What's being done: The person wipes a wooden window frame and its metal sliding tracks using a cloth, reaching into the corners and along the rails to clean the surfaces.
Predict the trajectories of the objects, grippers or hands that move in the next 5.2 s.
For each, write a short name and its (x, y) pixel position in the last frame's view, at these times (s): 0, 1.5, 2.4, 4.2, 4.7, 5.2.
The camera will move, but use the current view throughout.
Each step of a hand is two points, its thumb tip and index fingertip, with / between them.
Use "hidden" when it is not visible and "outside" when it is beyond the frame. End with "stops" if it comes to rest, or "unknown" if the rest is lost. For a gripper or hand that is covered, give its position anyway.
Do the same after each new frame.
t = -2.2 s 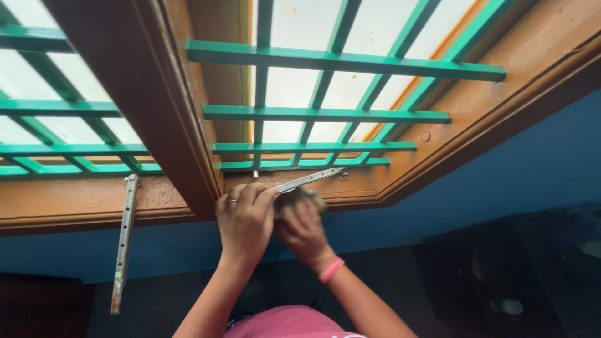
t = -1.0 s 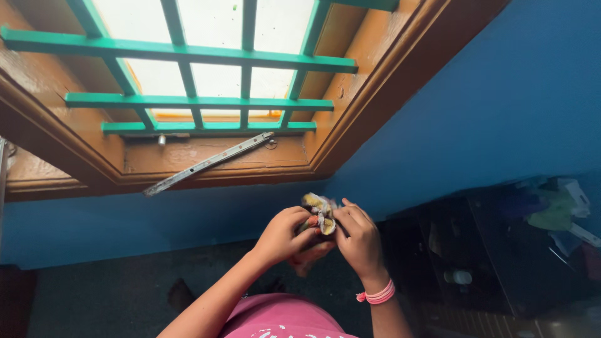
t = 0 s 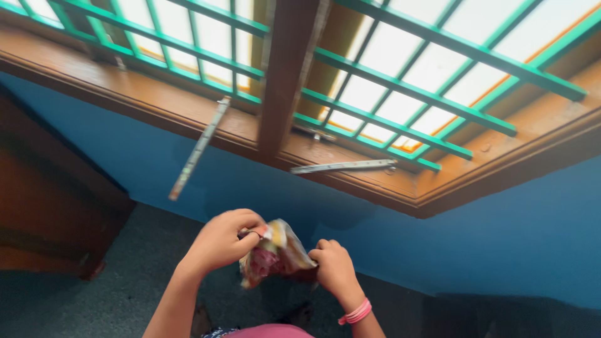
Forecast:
multicolored patterned cloth: (275, 253) (150, 93) (155, 141) outside outside outside
left hand: (257, 236)/(263, 239) (187, 93)/(184, 82) (150, 147)/(148, 136) outside outside outside
right hand: (313, 266)/(309, 262) (185, 109)/(189, 92) (153, 158)/(153, 143) outside outside outside

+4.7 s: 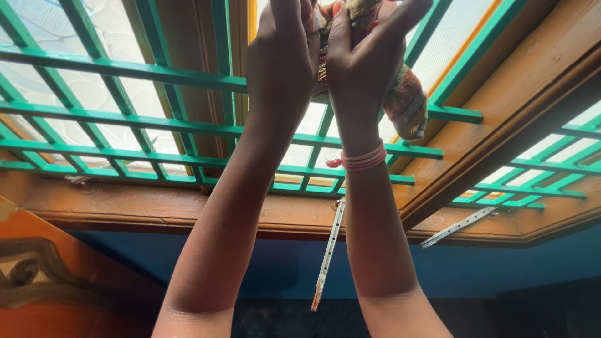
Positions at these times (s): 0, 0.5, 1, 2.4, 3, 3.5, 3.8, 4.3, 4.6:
multicolored patterned cloth: (366, 52) (332, 60) (351, 55) (417, 65) (423, 77) (392, 141) (385, 127) (383, 136) (378, 146)
left hand: (315, 15)/outside (307, 27)/(290, 25) (326, 23)/(306, 21) (411, 59)/(398, 50) (416, 77)/(401, 71) (384, 149)/(373, 136) (380, 123)/(370, 113) (366, 135)/(359, 123) (362, 143)/(362, 138)
right hand: (343, 11)/outside (327, 29)/(357, 21) (382, 49)/(415, 40) (438, 47)/(461, 42) (443, 76)/(476, 67) (422, 139)/(436, 140) (406, 114)/(418, 120) (402, 130)/(412, 140) (400, 149)/(410, 148)

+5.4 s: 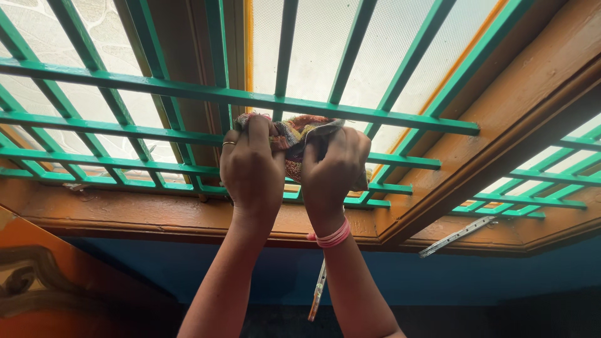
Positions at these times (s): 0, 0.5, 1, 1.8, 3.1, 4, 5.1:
multicolored patterned cloth: (296, 141) (293, 150) (225, 113) (269, 189) (343, 189) (354, 194) (361, 210)
left hand: (280, 144)/(268, 128) (274, 161)/(258, 145) (210, 114)/(195, 110) (262, 188)/(247, 182) (328, 196)/(326, 181) (355, 200)/(348, 190) (345, 216)/(341, 205)
right hand: (314, 138)/(323, 135) (314, 147)/(325, 138) (229, 131)/(243, 113) (282, 183)/(296, 176) (356, 182)/(373, 179) (362, 199)/(371, 188) (377, 217)/(394, 202)

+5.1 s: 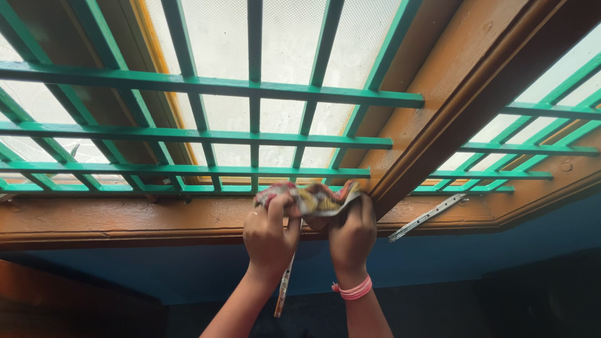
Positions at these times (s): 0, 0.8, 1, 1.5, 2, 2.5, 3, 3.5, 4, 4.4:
multicolored patterned cloth: (313, 201) (298, 196) (298, 196) (298, 197) (304, 190) (301, 189) (301, 195) (225, 203) (125, 203) (8, 231)
left hand: (295, 209)/(287, 197) (286, 198)/(286, 188) (289, 200)/(287, 189) (289, 200)/(283, 191) (287, 190)/(285, 180) (289, 188)/(285, 182) (285, 199)/(284, 185) (203, 209)/(194, 207) (57, 188)/(31, 192) outside
right hand: (333, 207)/(349, 191) (305, 191)/(329, 179) (299, 192)/(327, 180) (317, 194)/(330, 180) (319, 183)/(334, 171) (318, 182)/(330, 172) (320, 187)/(330, 175) (254, 207)/(268, 194) (233, 215)/(237, 195) (482, 201)/(475, 172)

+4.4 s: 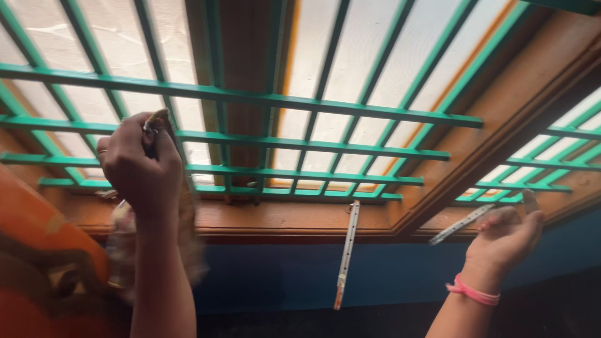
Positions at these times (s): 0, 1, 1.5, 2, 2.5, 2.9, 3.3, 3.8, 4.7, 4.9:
multicolored patterned cloth: (164, 221) (276, 235) (288, 233) (305, 229) (305, 201) (320, 197) (319, 198) (316, 203) (279, 202) (278, 201)
left hand: (159, 124)/(155, 127) (270, 189)/(281, 168) (278, 186)/(281, 160) (282, 226)/(300, 193) (263, 204)/(268, 189) (302, 192)/(294, 184) (293, 199)/(292, 184) (295, 204)/(294, 193) (255, 204)/(251, 190) (255, 204)/(250, 194)
right hand: (538, 213)/(527, 189) (526, 206)/(512, 157) (358, 199)/(371, 170) (322, 244)/(313, 230) (349, 207)/(351, 192) (330, 195)/(343, 186) (328, 190)/(338, 185) (329, 200)/(333, 195) (304, 199)/(302, 186) (300, 196)/(300, 186)

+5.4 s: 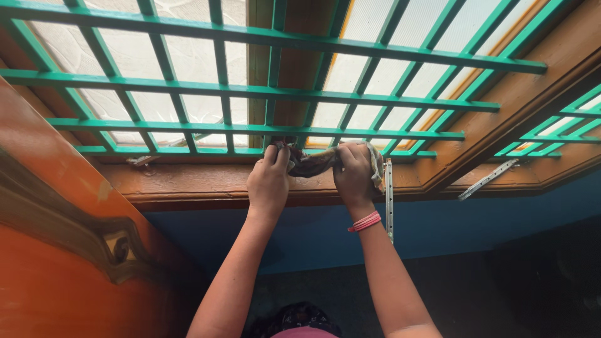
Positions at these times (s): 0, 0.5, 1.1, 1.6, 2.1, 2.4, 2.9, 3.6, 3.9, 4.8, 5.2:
multicolored patterned cloth: (316, 161) (314, 172) (302, 165) (307, 171) (346, 166) (351, 164) (350, 165) (361, 163) (382, 175) (341, 177) (334, 171)
left hand: (289, 161)/(285, 151) (288, 162)/(284, 151) (282, 163)/(283, 150) (281, 162)/(282, 151) (317, 170)/(322, 147) (315, 166)/(324, 149) (321, 172)/(326, 150) (320, 170)/(328, 154) (341, 187)/(348, 172) (299, 179)/(301, 167) (313, 181)/(307, 166)
right hand: (338, 158)/(337, 150) (329, 169)/(330, 165) (311, 160)/(309, 147) (325, 173)/(323, 162) (368, 160)/(370, 147) (370, 158)/(372, 148) (378, 164)/(380, 156) (403, 162)/(402, 151) (428, 179)/(429, 165) (381, 183)/(378, 167) (346, 172)/(349, 167)

